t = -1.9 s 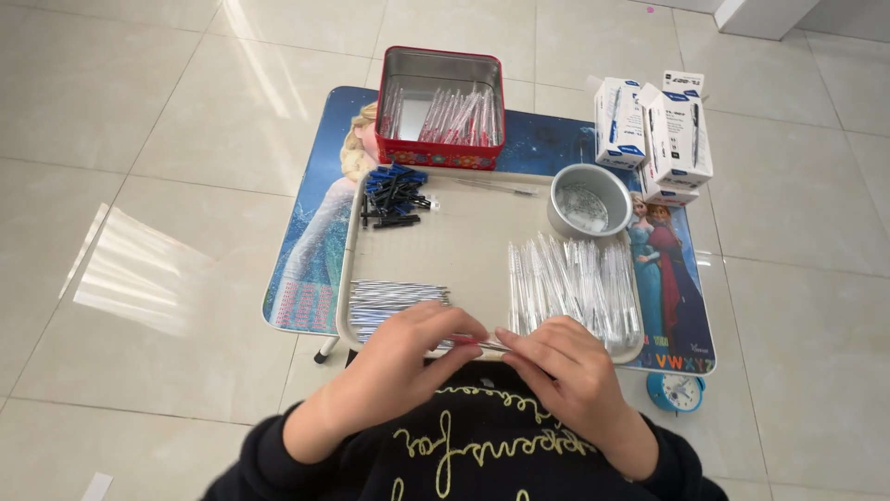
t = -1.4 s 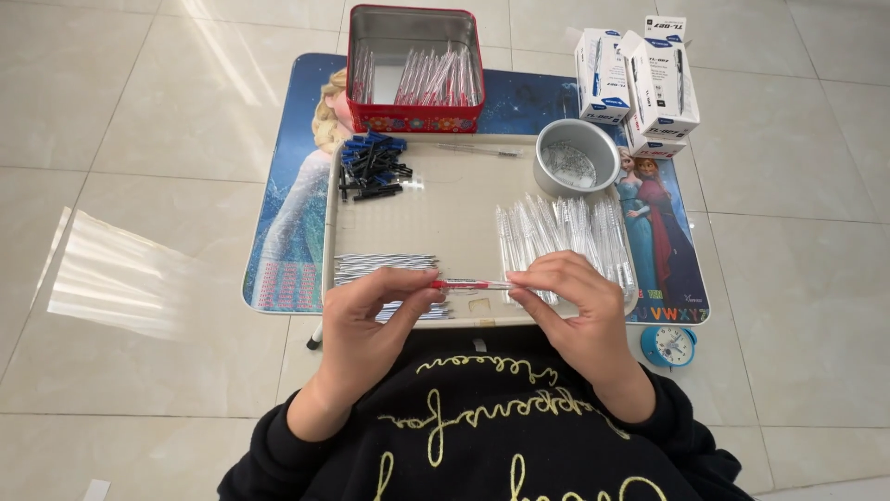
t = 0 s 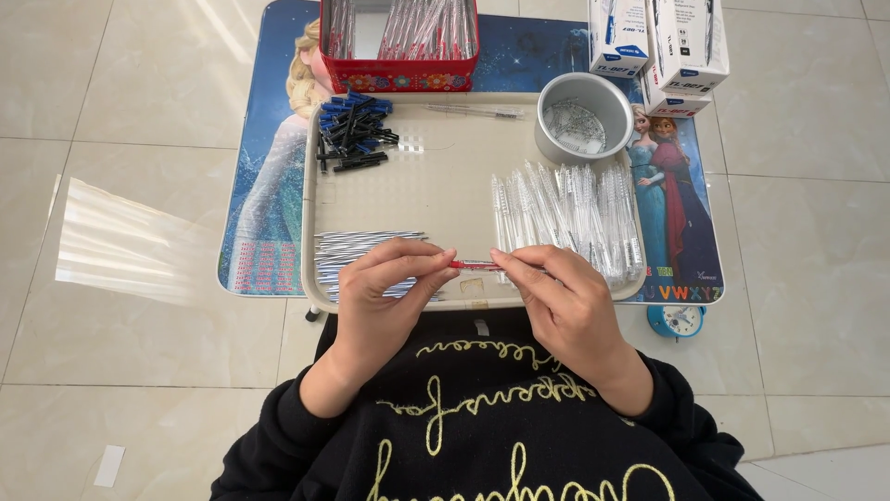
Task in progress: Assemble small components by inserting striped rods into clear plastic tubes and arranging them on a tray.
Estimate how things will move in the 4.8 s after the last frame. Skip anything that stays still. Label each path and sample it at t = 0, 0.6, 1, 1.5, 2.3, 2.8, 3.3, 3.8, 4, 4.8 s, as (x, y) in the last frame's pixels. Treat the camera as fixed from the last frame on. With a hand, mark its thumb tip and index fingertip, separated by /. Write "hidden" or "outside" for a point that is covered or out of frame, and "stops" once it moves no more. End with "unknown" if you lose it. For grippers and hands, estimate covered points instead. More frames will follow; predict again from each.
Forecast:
red pen clicker: (470, 264) (473, 269) (467, 269) (471, 275) (447, 257) (357, 176) (353, 191) (405, 175) (403, 167) (391, 131)
left hand: (456, 267)/(456, 257) (455, 271)/(457, 264) (452, 272)/(454, 266) (448, 271)/(451, 285) (417, 256)/(422, 258) (332, 190)/(334, 179) (328, 182)/(335, 178) (391, 184)/(385, 180) (392, 145)/(397, 143) (361, 174)/(360, 171)
right hand: (516, 269)/(491, 256) (515, 269)/(492, 259) (513, 269)/(489, 261) (504, 277)/(488, 261) (521, 263)/(506, 253) (519, 267)/(506, 257) (519, 266)/(506, 253) (519, 268)/(508, 254) (523, 270)/(511, 257) (527, 264)/(512, 249)

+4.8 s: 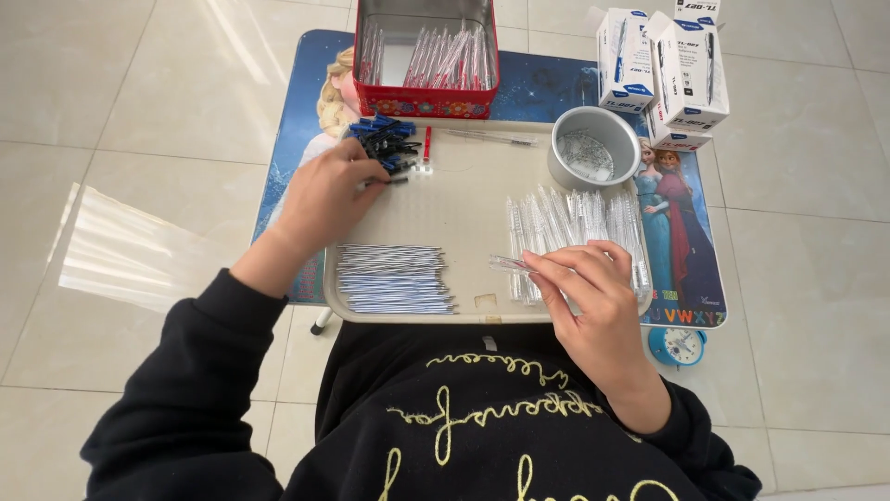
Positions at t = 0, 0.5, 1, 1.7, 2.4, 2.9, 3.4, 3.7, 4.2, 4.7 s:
clear pen barrel: (526, 269) (529, 266) (540, 271) (585, 254) (541, 264) (522, 254) (516, 278) (567, 206) (571, 151) (549, 234)
red-striped pen refill: hidden hidden hidden hidden (518, 261) (484, 271) (475, 271) (434, 254) (362, 238) (375, 247)
clear pen barrel: (492, 138) (492, 138) (508, 143) (460, 243) (465, 239) stops
left hand: (379, 185)/(379, 182) (413, 181)/(414, 172) (469, 134)/(476, 140) (449, 214)/(458, 217) (504, 260)/(515, 227) (447, 282)/(474, 285) (432, 282)/(453, 276) (402, 271)/(422, 264) (338, 240)/(352, 238) (356, 254)/(368, 255)
right hand: (536, 272)/(522, 257) (537, 272)/(526, 256) (545, 277)/(537, 258) (588, 266)/(586, 249) (552, 263)/(536, 251) (567, 241)/(510, 245) (496, 287)/(478, 250) (563, 209)/(545, 208) (575, 173)/(574, 171) (533, 225)/(536, 226)

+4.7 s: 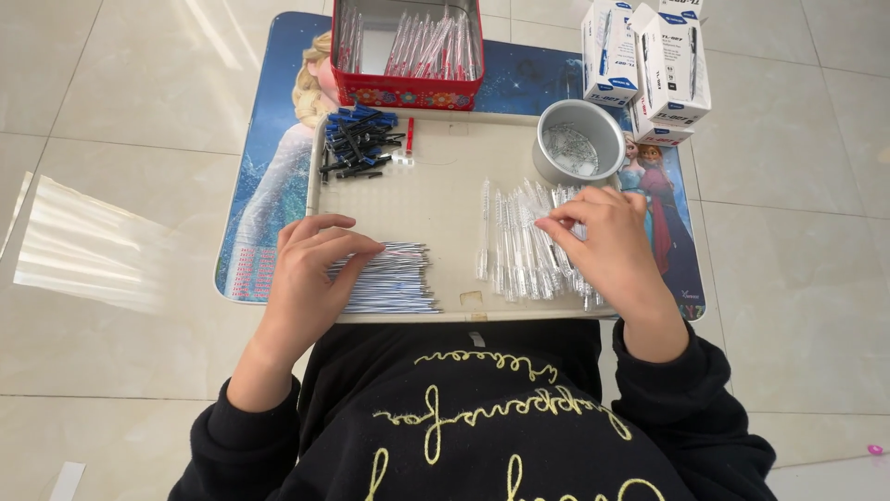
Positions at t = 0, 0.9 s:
left hand: (366, 252)/(380, 253) (403, 130)/(407, 131)
right hand: (544, 222)/(546, 222) (558, 219)/(572, 198)

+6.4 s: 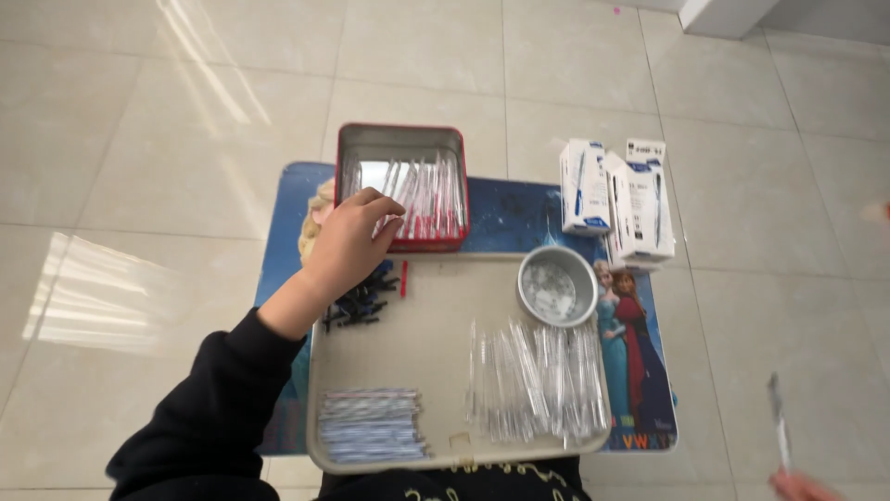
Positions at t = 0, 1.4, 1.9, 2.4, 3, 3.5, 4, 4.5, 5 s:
clear pen barrel: (780, 429) (500, 342) (502, 326) (508, 318) (502, 326) (485, 343) (486, 351) (570, 253) (537, 330)
black pen clicker: (773, 392) (469, 340) (439, 319) (345, 281) hidden hidden hidden hidden hidden
dark-striped pen refill: hidden hidden hidden (476, 315) (454, 334) (437, 342) (435, 363) (383, 345) (363, 328)
left hand: (395, 224)/(400, 218) (454, 342)/(454, 336) (409, 323)/(411, 315) (359, 274)/(353, 268) (410, 347)/(423, 337) (401, 349)/(414, 344) (422, 373)/(431, 354) (363, 341)/(366, 344) (360, 341)/(366, 335)
right hand: (770, 483)/(779, 469) (494, 342)/(483, 337) (503, 331)/(497, 322) (511, 322)/(499, 315) (505, 332)/(495, 327) (476, 339)/(467, 344) (472, 352)/(466, 362) (561, 267)/(569, 274) (555, 328)/(538, 324)

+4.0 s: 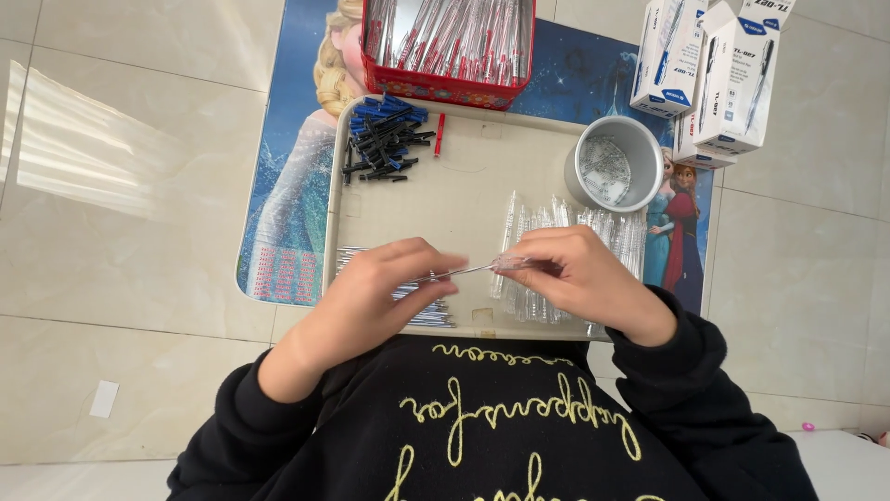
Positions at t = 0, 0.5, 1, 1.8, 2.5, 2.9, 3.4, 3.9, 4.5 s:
clear pen barrel: (505, 242) (505, 242) (505, 242) (505, 242) (505, 242) (509, 207) (532, 228) (556, 263) (556, 263)
clear pen barrel: (520, 264) (627, 165) (573, 249) hidden hidden hidden hidden hidden hidden
dark-striped pen refill: (462, 271) (415, 240) (424, 244) stops
blue cartoon lap table: (484, 164) (484, 164) (484, 164) (501, 170) (517, 155) (570, 164) stops
left hand: (444, 280)/(456, 260) (374, 237)/(376, 240) (372, 237)/(379, 230) (271, 189)/(252, 168) (287, 195)/(253, 166) (499, 246)/(489, 203) (518, 283)/(515, 232) (393, 1)/(388, 9) outside
right hand: (503, 263)/(494, 274) (612, 181)/(619, 190) (594, 249)/(575, 242) (708, 242)/(692, 250) (717, 243)/(696, 260) (721, 225)/(706, 195) (705, 218)/(693, 186) outside outside/(715, 30)

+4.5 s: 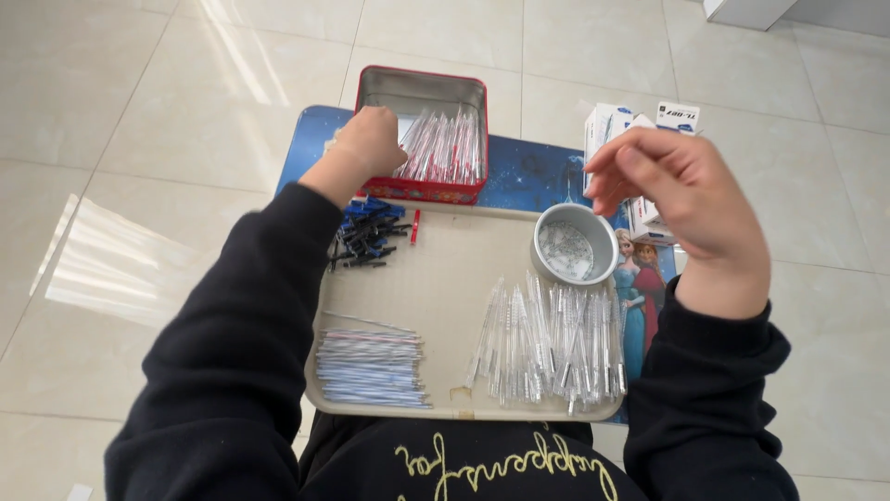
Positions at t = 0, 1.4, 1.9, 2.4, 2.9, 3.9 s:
clear pen barrel: hidden (579, 218) (578, 217) (580, 217) (587, 215) (593, 242)
red pen clicker: hidden (548, 214) (549, 215) (545, 213) (526, 203) hidden
red-striped pen refill: hidden hidden hidden hidden (590, 218) (590, 243)
left hand: (398, 153)/(385, 149) (531, 217)/(539, 204) (527, 213)/(527, 206) (524, 206)/(515, 213) (504, 196)/(493, 204) (433, 241)/(444, 239)
right hand: (614, 156)/(588, 173) (571, 235)/(578, 210) (567, 235)/(574, 210) (570, 230)/(581, 210) (571, 226)/(578, 208) (587, 260)/(583, 241)

